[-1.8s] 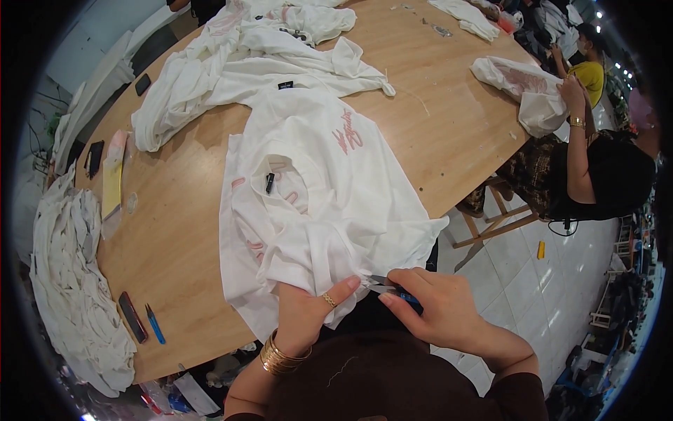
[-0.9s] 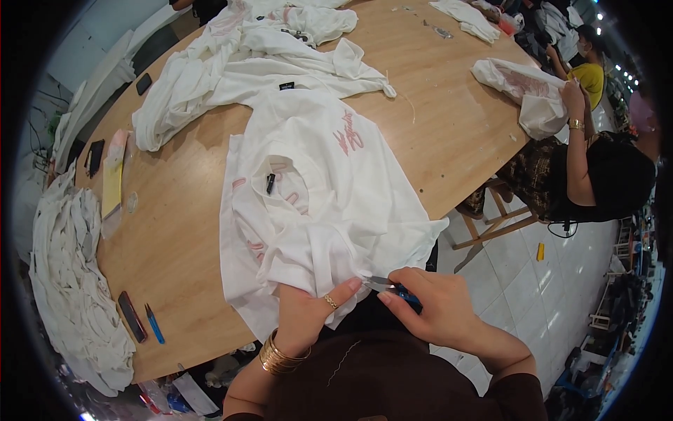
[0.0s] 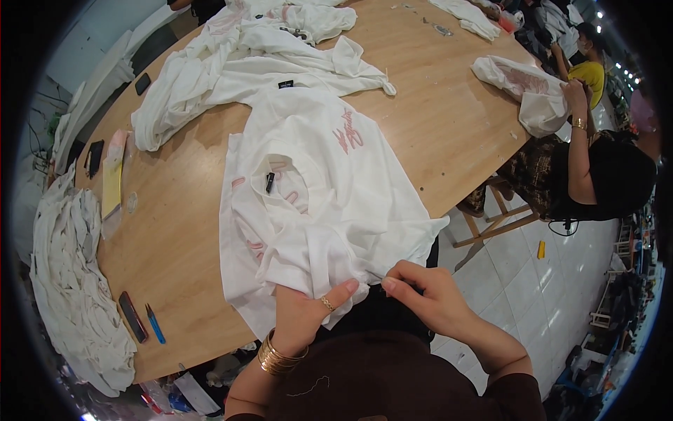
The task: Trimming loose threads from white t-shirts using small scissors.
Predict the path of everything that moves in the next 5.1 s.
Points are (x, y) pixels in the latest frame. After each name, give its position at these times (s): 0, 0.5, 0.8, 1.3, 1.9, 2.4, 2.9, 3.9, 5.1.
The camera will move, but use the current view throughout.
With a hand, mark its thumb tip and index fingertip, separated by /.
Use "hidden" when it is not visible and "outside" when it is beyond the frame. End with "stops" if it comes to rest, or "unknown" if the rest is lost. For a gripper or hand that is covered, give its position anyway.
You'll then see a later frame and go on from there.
blue-handled thread snips: (391, 282) (399, 281) (400, 269) (397, 290) (394, 295) (393, 294) (397, 295) (398, 274) (398, 298)
right hand: (386, 286)/(392, 289) (379, 293)/(381, 272) (380, 288)/(382, 279) (400, 304)/(393, 289) (400, 307)/(398, 296) (399, 309)/(401, 293) (396, 307)/(395, 295) (382, 288)/(390, 278) (403, 314)/(403, 305)

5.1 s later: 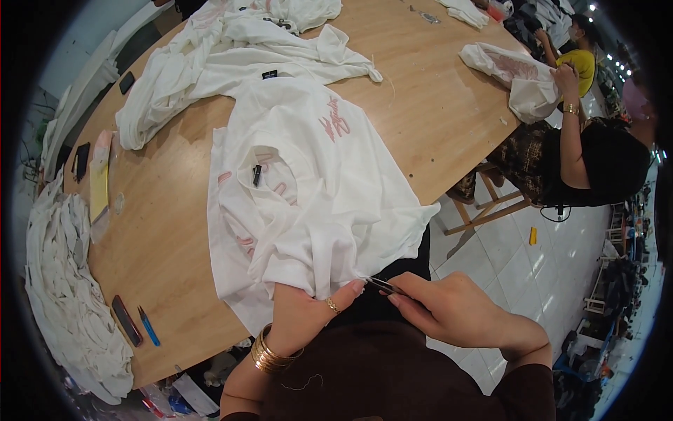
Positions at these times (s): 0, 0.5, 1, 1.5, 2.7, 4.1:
left hand: (361, 289)/(331, 240) (359, 284)/(331, 243) (361, 288)/(335, 245) (360, 295)/(334, 241) (361, 293)/(344, 247) (357, 289)/(336, 241)
right hand: (397, 304)/(397, 295) (388, 289)/(396, 297) (390, 289)/(400, 298) (389, 290)/(401, 296) (375, 295)/(381, 274) (392, 306)/(395, 294)

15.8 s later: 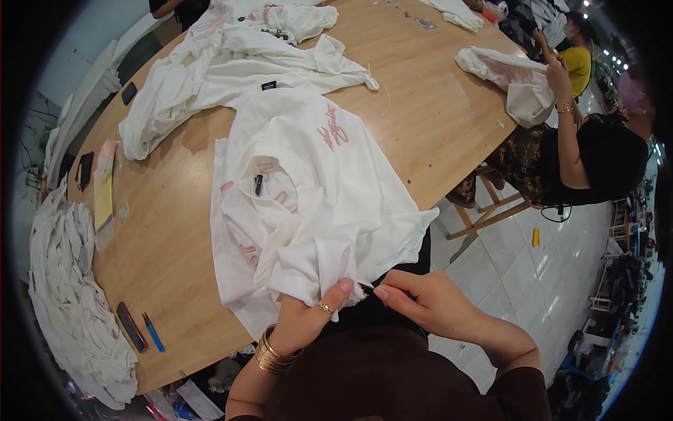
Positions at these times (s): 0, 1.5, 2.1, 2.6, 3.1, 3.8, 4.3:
blue-handled thread snips: (373, 289) (372, 288) (392, 289) (415, 258) (387, 271) (391, 248) (395, 277)
right hand: (381, 293)/(392, 298) (375, 295)/(386, 293) (379, 298)/(389, 287) (395, 275)/(397, 264) (372, 278)/(376, 269) (368, 265)/(371, 257) (376, 288)/(382, 268)

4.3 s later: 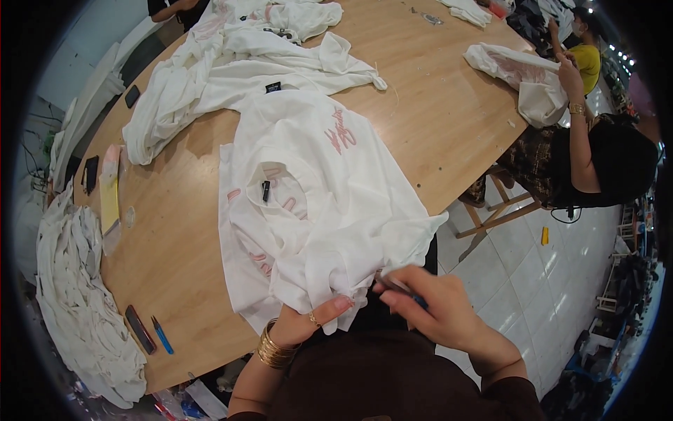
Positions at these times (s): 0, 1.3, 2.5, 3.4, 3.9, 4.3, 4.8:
blue-handled thread snips: (404, 290) (364, 300) (375, 298) (396, 277) (404, 287) (366, 297) (365, 297)
left hand: (344, 301)/(340, 268) (346, 298)/(351, 264) (352, 290)/(356, 246) (346, 294)/(346, 273) (338, 291)/(338, 267) (340, 295)/(341, 273) (341, 295)/(342, 271)
right hand: (384, 302)/(390, 281) (367, 306)/(370, 307) (382, 293)/(380, 316) (377, 284)/(379, 269) (386, 292)/(394, 268) (371, 303)/(375, 313) (371, 302)/(375, 311)

